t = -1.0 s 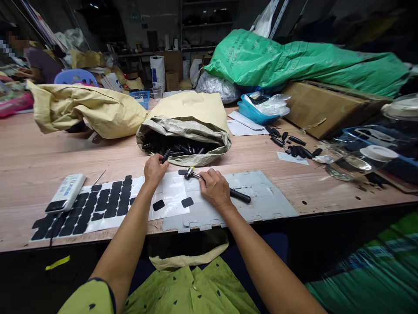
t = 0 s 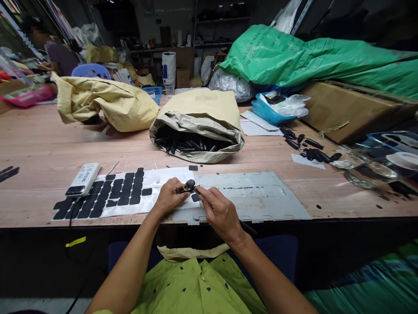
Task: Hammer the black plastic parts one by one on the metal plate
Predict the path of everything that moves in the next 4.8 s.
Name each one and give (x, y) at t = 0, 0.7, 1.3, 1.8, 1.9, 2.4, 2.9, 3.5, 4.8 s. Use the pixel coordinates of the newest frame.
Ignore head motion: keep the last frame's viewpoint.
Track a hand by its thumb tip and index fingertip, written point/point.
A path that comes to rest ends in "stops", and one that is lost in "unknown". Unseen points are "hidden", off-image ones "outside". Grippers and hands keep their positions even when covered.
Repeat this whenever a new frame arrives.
small hammer with black handle: (221, 208) (229, 198) (234, 190) (234, 190) (233, 190) (233, 189) (233, 189) (233, 189) (217, 211)
left hand: (187, 192)/(188, 193) (186, 193)/(188, 189) (185, 188)/(189, 190) (197, 241)/(197, 243) (194, 243)/(196, 236) (219, 230)/(225, 226) (190, 153)/(187, 149) (183, 194)/(182, 189) (182, 193)/(183, 190)
right hand: (202, 197)/(195, 187) (213, 185)/(209, 176) (215, 179)/(213, 175) (215, 179)/(214, 175) (215, 179)/(214, 175) (215, 179)/(214, 176) (215, 179)/(214, 176) (215, 179)/(214, 176) (201, 198)/(193, 186)

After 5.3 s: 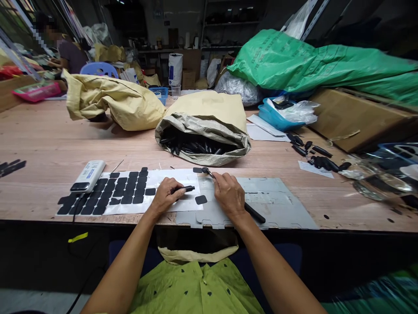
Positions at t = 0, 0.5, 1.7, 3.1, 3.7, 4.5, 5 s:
small hammer with black handle: (233, 195) (229, 195) (230, 196) (226, 203) (220, 212) (236, 195) (236, 195)
left hand: (185, 189)/(185, 192) (179, 181)/(179, 193) (179, 158)/(179, 154) (187, 193)/(188, 190) (187, 193)/(189, 191) (188, 192)/(188, 191) (184, 182)/(180, 193)
right hand: (216, 179)/(213, 173) (213, 182)/(210, 176) (214, 182)/(210, 176) (212, 188)/(206, 178) (206, 200)/(198, 186) (220, 181)/(215, 174) (219, 181)/(216, 175)

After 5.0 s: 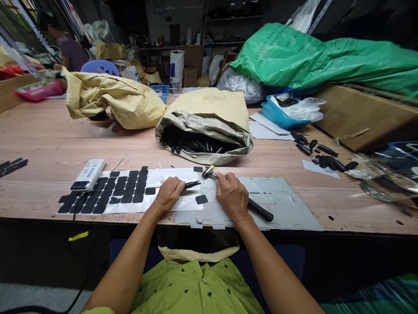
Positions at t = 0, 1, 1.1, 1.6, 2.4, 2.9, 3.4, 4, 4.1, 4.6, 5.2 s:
small hammer with black handle: (237, 194) (238, 194) (238, 194) (237, 193) (238, 194) (218, 212) (220, 211) (233, 199) (235, 194) stops
black plastic part: hidden hidden hidden hidden (187, 192) (182, 190) (186, 190) (186, 189) (186, 190) (186, 185) (195, 246)
left hand: (184, 181)/(180, 192) (216, 239)/(221, 234) (202, 184)/(204, 184) (180, 152)/(176, 153) (185, 195)/(185, 192) (184, 193)/(185, 189) (185, 193)/(186, 189) (184, 192)/(185, 189) (184, 192)/(185, 189) (181, 183)/(178, 193) (194, 245)/(192, 250)
right hand: (220, 180)/(217, 174) (220, 181)/(217, 174) (220, 181)/(217, 174) (219, 181)/(217, 176) (220, 181)/(216, 173) (203, 197)/(195, 185) (204, 195)/(198, 183) (217, 182)/(211, 171) stops

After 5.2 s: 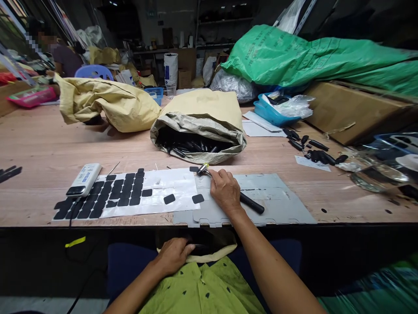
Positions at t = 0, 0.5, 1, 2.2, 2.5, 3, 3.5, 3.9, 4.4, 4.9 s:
small hammer with black handle: (231, 189) (230, 190) (230, 189) (222, 198) (211, 212) (213, 213) (228, 187) stops
black plastic part: hidden hidden hidden (179, 190) (177, 188) (179, 189) (179, 188) (179, 186) (202, 255) hidden
left hand: (192, 246)/(191, 250) (195, 185)/(199, 182) (180, 158)/(181, 155) (183, 193)/(182, 189) (182, 193)/(180, 191) (182, 193)/(182, 190) (181, 185)/(181, 189) (180, 182)/(179, 191) (202, 259)/(204, 252) (195, 253)/(200, 250)
right hand: (214, 178)/(209, 170) (214, 178)/(209, 170) (214, 178)/(210, 171) (206, 183)/(200, 175) (194, 197)/(187, 190) (198, 197)/(191, 191) (214, 173)/(209, 167) stops

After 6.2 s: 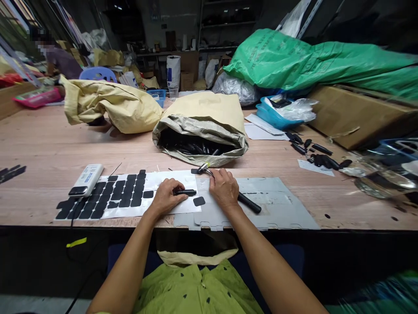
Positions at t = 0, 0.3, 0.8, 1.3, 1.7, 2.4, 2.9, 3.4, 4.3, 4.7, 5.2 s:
small hammer with black handle: (229, 189) (231, 192) (213, 215) (220, 214) (230, 189) (229, 189) (230, 189) (229, 188) (229, 188) (229, 188) (216, 210)
black plastic part: (185, 192) (184, 193) (180, 191) (183, 191) (183, 188) (188, 199) (203, 253) hidden hidden hidden hidden
black plastic part: hidden hidden hidden hidden hidden hidden hidden hidden (185, 180) (186, 190) (183, 190)
left hand: (186, 195)/(184, 191) (186, 195)/(184, 192) (186, 193)/(184, 193) (185, 194)/(184, 192) (182, 186)/(181, 193) (188, 203)/(188, 200) (199, 256)/(201, 248) (219, 212)/(221, 210) (186, 183)/(185, 180) (184, 194)/(184, 189) (184, 194)/(183, 191)
right hand: (213, 177)/(210, 171) (216, 175)/(211, 167) (198, 199)/(190, 190) (203, 198)/(197, 188) (214, 175)/(210, 169) (214, 176)/(210, 171) (214, 176)/(210, 170) (214, 176)/(210, 170) (214, 176)/(210, 170) (214, 176)/(210, 171) (198, 196)/(190, 187)

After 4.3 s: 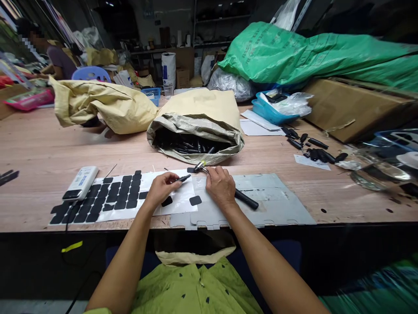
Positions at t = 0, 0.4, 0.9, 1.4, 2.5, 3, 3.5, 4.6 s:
small hammer with black handle: (226, 186) (226, 187) (212, 209) (215, 211) (222, 186) stops
black plastic part: (181, 180) (182, 190) (179, 190) (179, 191) (182, 197) hidden hidden hidden
left hand: (182, 183)/(181, 180) (181, 194)/(181, 189) (180, 194)/(179, 191) (180, 194)/(180, 191) (176, 192)/(176, 206) (190, 250)/(190, 244) (178, 153)/(177, 152) (180, 196)/(180, 193)
right hand: (210, 175)/(207, 169) (211, 175)/(207, 169) (194, 196)/(186, 186) (199, 196)/(191, 188) (207, 174)/(203, 169) stops

